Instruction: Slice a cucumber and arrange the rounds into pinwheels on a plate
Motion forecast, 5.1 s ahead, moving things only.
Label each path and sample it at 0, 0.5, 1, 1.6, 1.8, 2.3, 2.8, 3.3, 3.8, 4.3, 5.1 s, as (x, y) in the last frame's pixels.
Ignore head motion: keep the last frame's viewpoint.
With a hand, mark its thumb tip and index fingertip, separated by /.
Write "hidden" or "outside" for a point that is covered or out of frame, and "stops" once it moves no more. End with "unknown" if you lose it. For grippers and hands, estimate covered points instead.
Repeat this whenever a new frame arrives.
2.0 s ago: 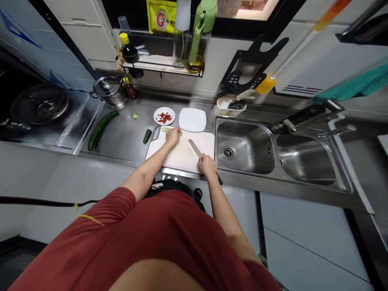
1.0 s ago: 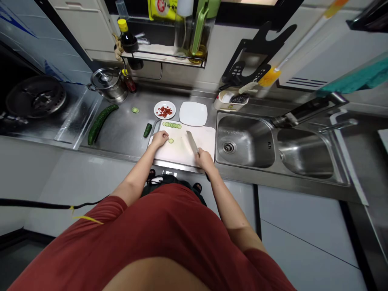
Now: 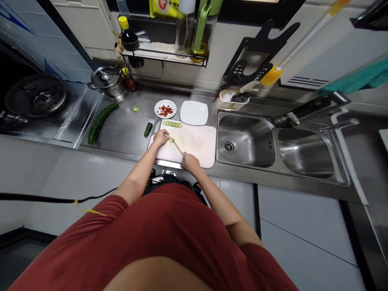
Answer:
kitchen knife: (179, 150) (179, 149) (178, 149) (178, 149) (178, 148) (178, 148) (178, 148) (180, 150) (181, 152) (195, 148) (203, 146)
right hand: (186, 159)/(184, 158) (187, 160)/(184, 157) (185, 158)/(183, 156) (186, 159)/(183, 157) (185, 157)/(182, 156) (185, 159)/(183, 156) (185, 158)/(183, 156) (188, 163)/(185, 159) (189, 164)/(186, 161) (198, 158)/(199, 155) (205, 155)/(206, 152)

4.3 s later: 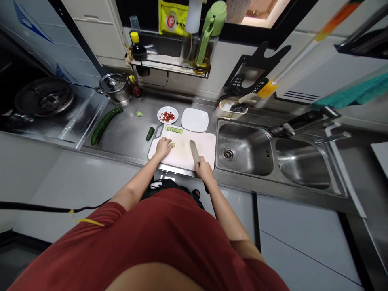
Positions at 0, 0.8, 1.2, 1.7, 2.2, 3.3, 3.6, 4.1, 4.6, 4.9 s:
kitchen knife: (195, 154) (203, 152) (202, 151) (201, 151) (201, 150) (202, 150) (202, 150) (186, 153) (182, 152) (182, 151)
round cucumber slice: (173, 145) (173, 145) (166, 133) (166, 133) hidden (166, 133) stops
round cucumber slice: (181, 131) (181, 131) (181, 131) (181, 131) (181, 132) (177, 143) stops
left hand: (172, 144)/(172, 142) (172, 145)/(172, 143) (165, 133)/(165, 131) (164, 134)/(165, 132) (179, 133)/(180, 130) (176, 142)/(177, 140) (174, 143)/(175, 140) stops
right hand: (198, 163)/(199, 160) (205, 161)/(206, 158) (204, 161)/(205, 157) (203, 161)/(204, 158) (203, 161)/(203, 157) (203, 161)/(203, 157) (203, 161)/(203, 156) (193, 162)/(191, 159) (188, 162)/(186, 159) (188, 162)/(185, 159)

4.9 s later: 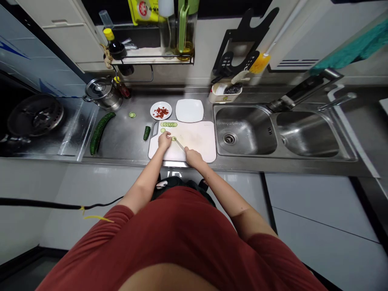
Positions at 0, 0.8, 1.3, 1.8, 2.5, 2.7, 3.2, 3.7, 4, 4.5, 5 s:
kitchen knife: (181, 145) (180, 144) (180, 144) (180, 144) (182, 146) (181, 145) (181, 144) (180, 144) (182, 146) (185, 150) (200, 141)
right hand: (189, 155)/(186, 152) (187, 153)/(184, 150) (187, 153)/(184, 149) (187, 152)/(184, 149) (191, 157)/(187, 153) (189, 155)/(186, 151) (189, 151)/(185, 149) (188, 153)/(185, 150) (191, 157)/(188, 153) (194, 160)/(191, 156) (204, 150)/(205, 147)

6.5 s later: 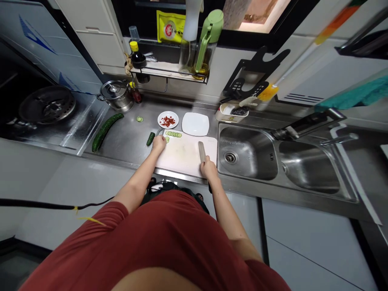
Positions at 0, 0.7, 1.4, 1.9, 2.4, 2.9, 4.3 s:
kitchen knife: (202, 153) (202, 153) (202, 153) (202, 153) (202, 153) (202, 153) (184, 157)
round cucumber slice: (179, 135) (180, 135) (180, 139) (178, 149) stops
left hand: (164, 140)/(165, 140) (179, 136)/(180, 133) (179, 140)/(179, 137) (177, 149)/(177, 146) (177, 149)/(176, 145) (175, 147)/(174, 145) (175, 148)/(173, 144)
right hand: (204, 163)/(205, 160) (204, 163)/(205, 160) (204, 164)/(204, 160) (204, 163)/(205, 160) (204, 163)/(205, 160) (204, 163)/(205, 160) (192, 167)/(190, 164)

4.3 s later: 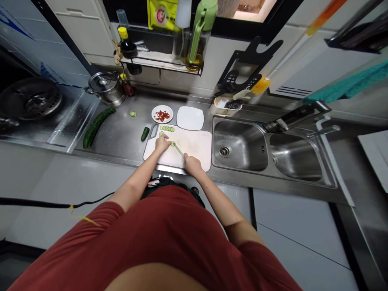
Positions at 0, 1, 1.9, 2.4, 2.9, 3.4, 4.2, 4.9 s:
kitchen knife: (179, 151) (179, 150) (179, 151) (179, 151) (179, 150) (179, 150) (181, 154) (191, 151)
right hand: (188, 161)/(185, 158) (186, 160)/(184, 156) (186, 161)/(184, 156) (187, 161)/(184, 156) (187, 160)/(184, 156) (186, 160)/(183, 156) (188, 164)/(186, 159) (195, 161)/(195, 157)

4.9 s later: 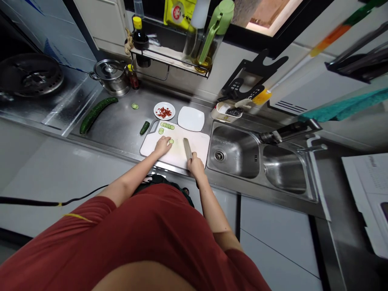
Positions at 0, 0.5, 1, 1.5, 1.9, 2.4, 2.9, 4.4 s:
round cucumber slice: (172, 141) (171, 141) (172, 142) (162, 133) (161, 134) (161, 134) hidden (160, 134)
round cucumber slice: (172, 128) (172, 128) (172, 128) (172, 128) (172, 128) (172, 128) (172, 128) (171, 141)
left hand: (171, 143)/(171, 139) (171, 143)/(172, 140) (172, 141)/(172, 141) (164, 135)/(162, 134) (159, 134)/(159, 132) (159, 133)/(159, 133) (170, 129)/(171, 125) (171, 140)/(172, 139)

